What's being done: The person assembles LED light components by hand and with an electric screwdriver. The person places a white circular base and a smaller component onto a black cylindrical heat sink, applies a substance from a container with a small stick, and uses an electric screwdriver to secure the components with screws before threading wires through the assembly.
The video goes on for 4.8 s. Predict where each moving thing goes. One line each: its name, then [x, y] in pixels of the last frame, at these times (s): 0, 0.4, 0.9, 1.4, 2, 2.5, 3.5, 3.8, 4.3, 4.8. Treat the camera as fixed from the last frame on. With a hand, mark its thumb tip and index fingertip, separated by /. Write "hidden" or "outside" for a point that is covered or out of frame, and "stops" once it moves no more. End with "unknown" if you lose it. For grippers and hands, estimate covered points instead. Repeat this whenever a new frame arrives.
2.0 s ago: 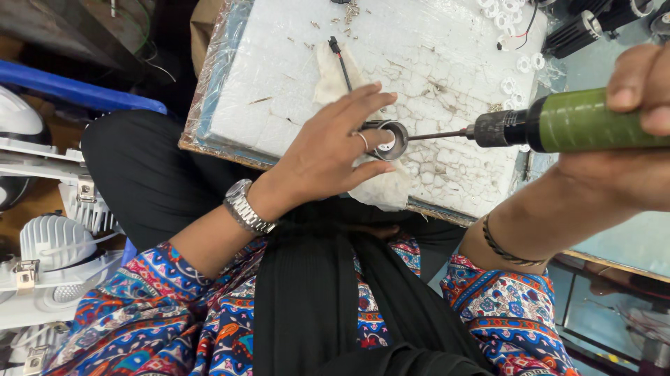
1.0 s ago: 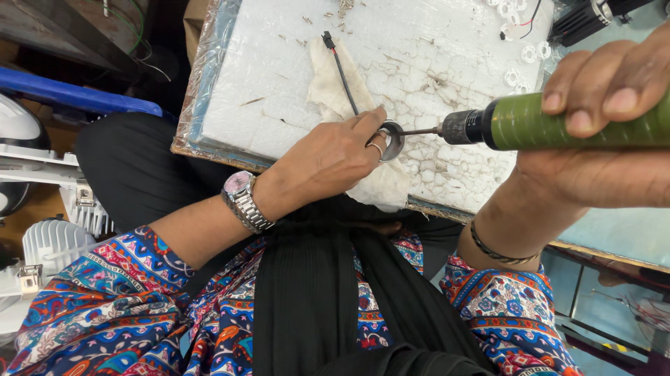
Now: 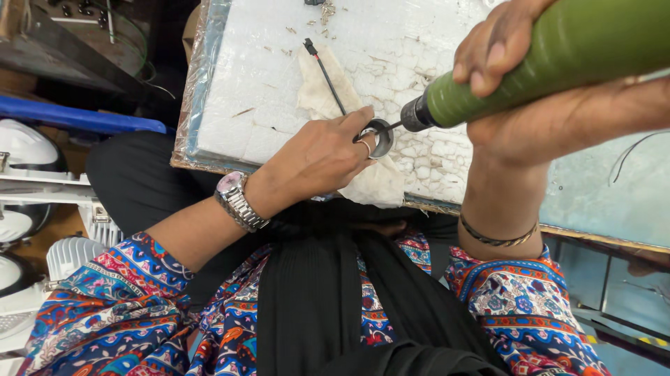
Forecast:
green electric screwdriver: [492, 84] [525, 73] [612, 73] [604, 64] [593, 85] [575, 110] [563, 119] [515, 144] [511, 149] [571, 153]
left hand: [368, 164]/[367, 142] [368, 163]/[369, 140] [376, 164]/[394, 117] [404, 117]/[395, 108] [417, 142]/[417, 131] [394, 168]/[376, 158] [374, 155]/[363, 150] [370, 198]/[369, 184] [368, 191]/[366, 181] [368, 202]/[356, 194]
right hand: outside/[526, 50] outside/[574, 32] outside/[665, 48] outside outside outside/[634, 105] outside/[632, 117] [664, 193]/[564, 102] outside/[564, 107] outside/[666, 113]

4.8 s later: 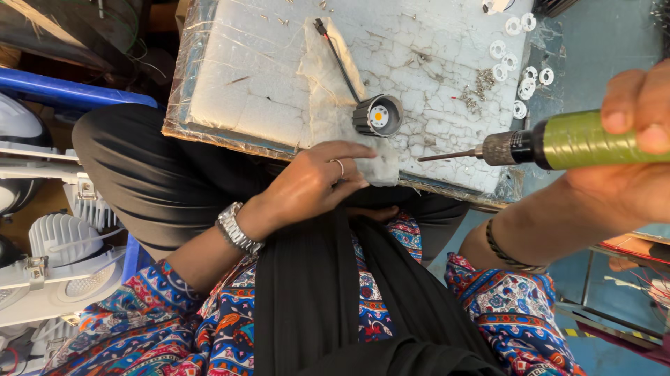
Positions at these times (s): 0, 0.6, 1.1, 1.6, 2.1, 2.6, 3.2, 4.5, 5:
green electric screwdriver: [576, 141] [572, 147] [559, 142] [516, 104] [501, 106] [492, 104] [490, 97] [503, 100] [500, 98]
left hand: [364, 187]/[353, 180] [385, 166]/[377, 160] [393, 164]/[381, 155] [379, 163]/[398, 94] [382, 155]/[394, 91] [383, 154]/[394, 95] [381, 145]/[394, 94] [379, 150]/[395, 97] [377, 149]/[394, 98]
right hand: outside outside/[651, 118] outside/[639, 120] outside/[595, 82] outside/[581, 93] [668, 156]/[564, 95] outside/[583, 54] [668, 121]/[583, 75] [611, 92]/[583, 91]

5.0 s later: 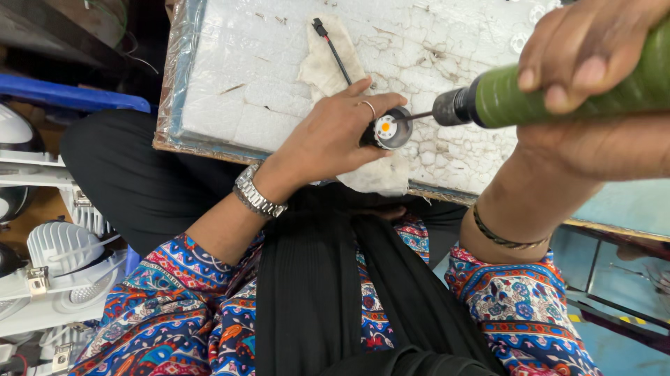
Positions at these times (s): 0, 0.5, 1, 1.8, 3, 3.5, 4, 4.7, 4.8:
black cylindrical heat sink with LED and wire: [388, 128] [389, 125] [389, 132] [276, 27] [384, 110] [397, 144] [399, 138] [398, 133] [399, 131]
white cloth rag: [351, 104] [351, 104] [351, 104] [346, 140] [364, 79] stops
left hand: [386, 151]/[402, 98] [393, 151]/[405, 91] [388, 156]/[411, 99] [281, 54]/outside [407, 145]/[404, 79] [404, 171]/[408, 112] [405, 168]/[404, 108] [400, 163]/[410, 100] [398, 160]/[412, 97]
right hand: [648, 89]/[614, 87] [611, 110]/[616, 94] [622, 70]/[616, 5] [383, 109]/[377, 93] [416, 110]/[416, 91] [437, 106]/[434, 87] [426, 105]/[434, 97] [439, 107]/[443, 112] [436, 107]/[441, 108]

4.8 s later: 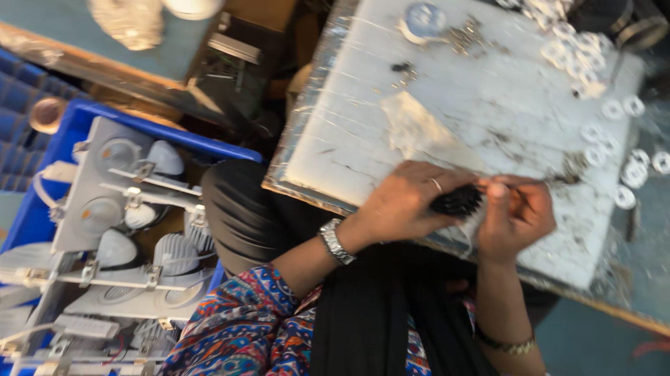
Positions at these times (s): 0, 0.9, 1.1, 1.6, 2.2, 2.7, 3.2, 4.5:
black cylindrical heat sink with LED and wire: [459, 201] [458, 199] [459, 198] [454, 199] [448, 194] [447, 192] [445, 192] [444, 197]
left hand: [456, 226]/[473, 174] [461, 222]/[468, 173] [460, 222]/[467, 173] [453, 226]/[467, 175] [449, 217]/[454, 174] [452, 214]/[453, 176] [449, 214]/[443, 187] [443, 214]/[444, 196]
right hand: [498, 184]/[505, 185] [484, 178]/[484, 177] [484, 178]/[483, 177] [482, 180]/[488, 178] [432, 234]/[451, 239] [428, 242]/[446, 242] [417, 241]/[436, 241] [498, 94]/[493, 84]

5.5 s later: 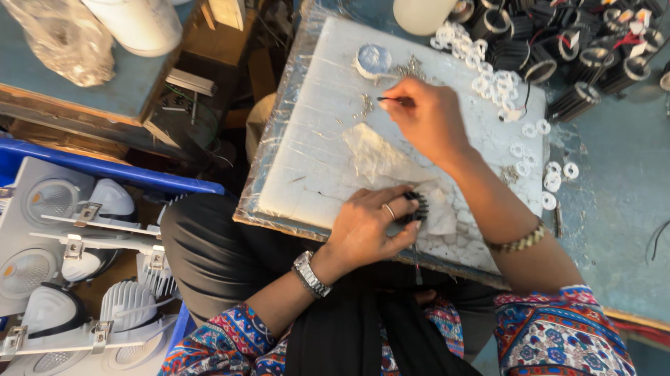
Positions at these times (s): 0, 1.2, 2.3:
small black cable clip: [387, 99] [417, 209] [424, 218]
right hand: [382, 104]/[388, 97] [422, 217]/[427, 211] [426, 226]/[446, 216]

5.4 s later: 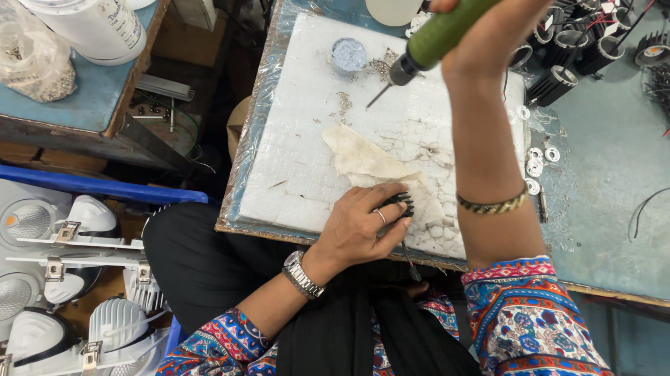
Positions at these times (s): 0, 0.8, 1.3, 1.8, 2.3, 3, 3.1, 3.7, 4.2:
green electric screwdriver: [440, 33] [534, 185] [530, 187] [529, 184] [549, 187] [541, 196] [541, 197] [538, 203] [526, 199]
right hand: outside outside/[611, 179] outside/[606, 186] outside/[607, 187] outside/[632, 196] [665, 210]/[624, 209] [663, 209]/[627, 210] [653, 209]/[631, 213] [660, 218]/[611, 196]

